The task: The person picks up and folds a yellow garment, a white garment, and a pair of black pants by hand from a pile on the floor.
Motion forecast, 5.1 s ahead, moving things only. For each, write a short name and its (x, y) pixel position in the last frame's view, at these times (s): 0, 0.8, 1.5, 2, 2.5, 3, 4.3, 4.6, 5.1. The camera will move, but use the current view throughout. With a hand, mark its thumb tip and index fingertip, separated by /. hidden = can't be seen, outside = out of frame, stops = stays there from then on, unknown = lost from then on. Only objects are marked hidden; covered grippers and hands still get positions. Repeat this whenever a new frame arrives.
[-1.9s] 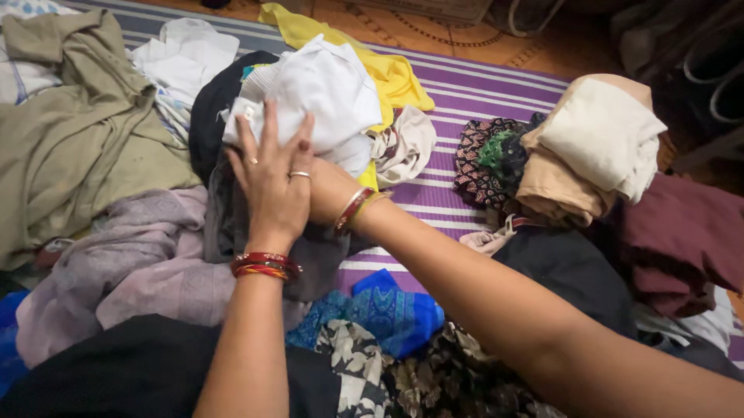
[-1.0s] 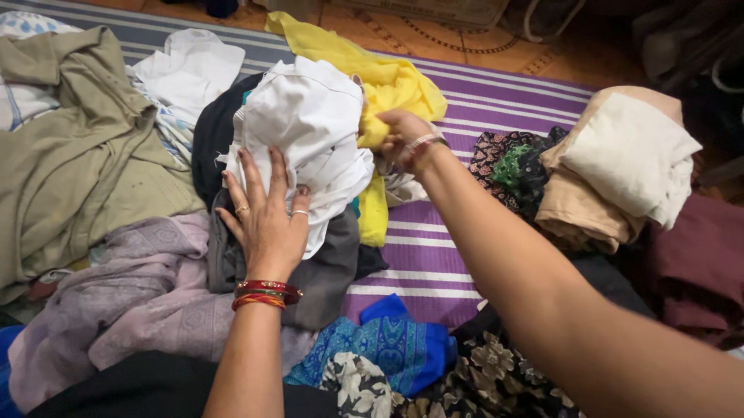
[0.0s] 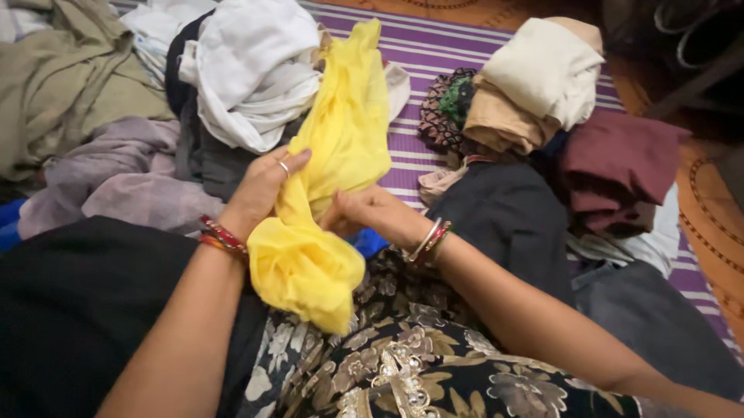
sheer yellow scarf: (331, 174) (342, 177) (310, 172) (365, 177) (340, 205) (349, 200) (328, 192) (329, 194) (341, 181)
left hand: (308, 149)/(323, 146) (242, 126)/(255, 139) (124, 122)/(171, 122) (348, 185)/(362, 133) (282, 157)/(288, 158) (320, 201)/(330, 173) (337, 201)/(327, 182) (284, 186)/(291, 166) (225, 168)/(227, 161)
right hand: (342, 191)/(324, 215) (447, 135)/(413, 130) (447, 135)/(427, 130) (371, 180)/(348, 182) (359, 206)/(351, 182) (353, 200)/(336, 180) (342, 208)/(339, 171) (370, 177)/(368, 171) (453, 146)/(448, 133)

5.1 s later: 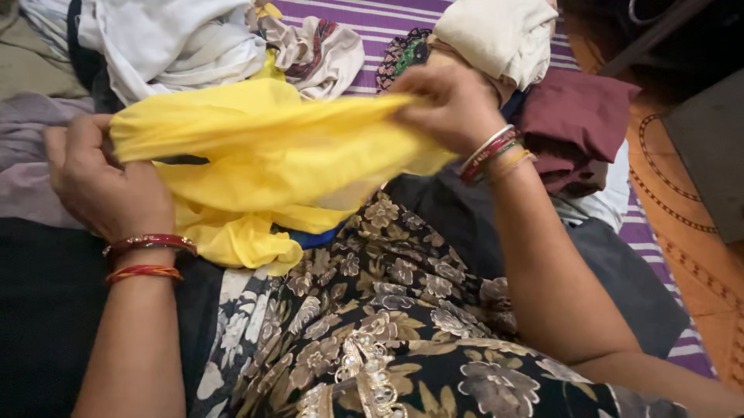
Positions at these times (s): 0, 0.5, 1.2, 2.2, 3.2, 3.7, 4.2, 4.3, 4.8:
sheer yellow scarf: (267, 157) (283, 142) (254, 172) (240, 149) (237, 176) (293, 70) (273, 77) (278, 83) (252, 100)
left hand: (127, 149)/(127, 139) (109, 131)/(111, 113) (224, 159)/(213, 105) (215, 139)/(207, 105) (67, 129)/(81, 114) (125, 124)/(132, 118) (147, 121)/(149, 116) (152, 121)/(154, 114) (49, 126)/(48, 121)
right hand: (400, 109)/(394, 95) (479, 54)/(478, 45) (281, 141)/(272, 121) (224, 200)/(244, 194) (324, 194)/(337, 117) (364, 14)/outside (303, 143)/(300, 127) (264, 186)/(246, 129) (311, 197)/(308, 193)

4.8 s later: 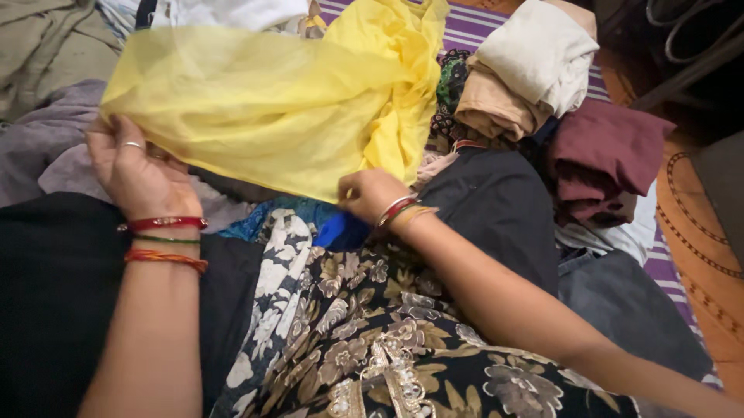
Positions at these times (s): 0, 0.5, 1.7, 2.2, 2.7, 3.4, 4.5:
sheer yellow scarf: (302, 104) (331, 111) (338, 104) (317, 107) (305, 128) (360, 106) (327, 164)
left hand: (125, 110)/(124, 106) (172, 111)/(178, 104) (214, 122)/(227, 99) (143, 124)/(169, 105) (173, 123)/(179, 116) (249, 128)/(245, 124) (226, 131)/(227, 131)
right hand: (342, 202)/(339, 197) (315, 221)/(305, 193) (263, 185)/(272, 142) (350, 135)/(351, 130) (364, 104)/(374, 102) (327, 146)/(329, 133) (348, 198)/(345, 166)

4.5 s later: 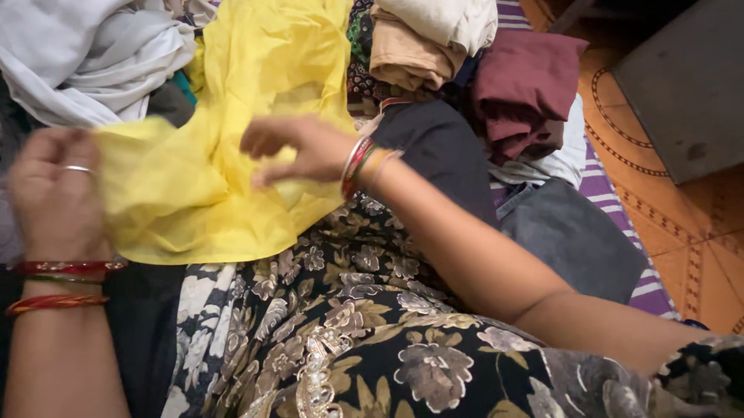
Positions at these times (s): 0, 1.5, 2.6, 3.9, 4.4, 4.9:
sheer yellow scarf: (232, 151) (257, 100) (199, 111) (202, 111) (224, 85) (231, 61)
left hand: (89, 138)/(93, 138) (168, 135)/(186, 157) (76, 108)/(108, 90) (14, 126)/(51, 116) (169, 146)/(120, 89) (180, 145)/(182, 102)
right hand: (256, 184)/(247, 149) (222, 157)/(217, 133) (208, 142)/(211, 115) (308, 53)/(298, 46) (186, 194)/(183, 176) (191, 135)/(192, 126)

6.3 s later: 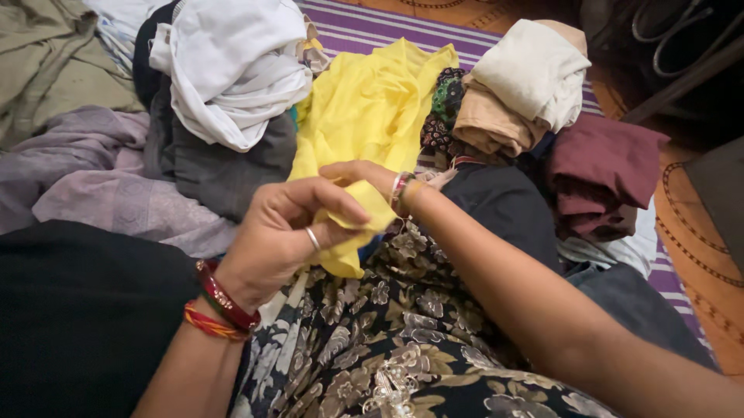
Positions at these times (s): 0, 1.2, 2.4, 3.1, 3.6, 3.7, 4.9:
sheer yellow scarf: (358, 128) (289, 136) (266, 121) (295, 137) (204, 12) (211, 49) (431, 162)
left hand: (348, 226)/(356, 216) (165, 131)/(142, 121) (120, 120)/(93, 114) (98, 133)/(87, 121) outside outside (362, 142)/(388, 144)
right hand: (340, 171)/(325, 178) (360, 142)/(357, 134) (364, 83)/(358, 62) (429, 87)/(430, 71) (429, 34)/(437, 31) (387, 118)/(368, 112) (528, 77)/(500, 66)

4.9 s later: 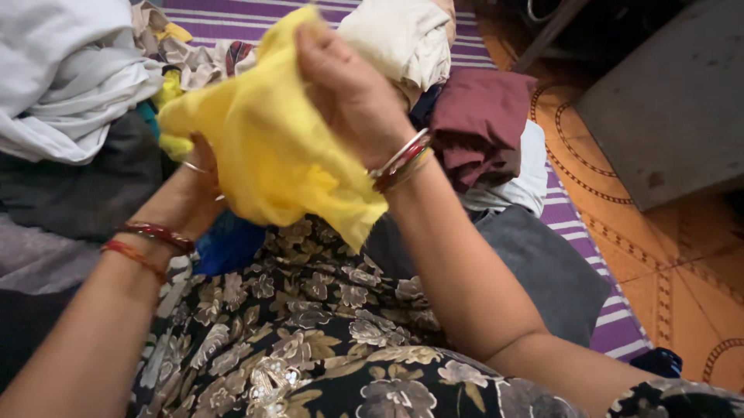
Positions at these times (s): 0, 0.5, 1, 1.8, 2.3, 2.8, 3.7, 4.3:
sheer yellow scarf: (273, 139) (220, 119) (168, 106) (120, 42) (212, 96) outside (193, 197) (216, 190)
left hand: (196, 132)/(248, 129) (140, 103)/(169, 87) (71, 95)/(107, 84) outside outside unknown
right hand: (314, 32)/(286, 25) (282, 23)/outside outside outside outside outside (404, 205)/(392, 199) (347, 103)/(344, 93)

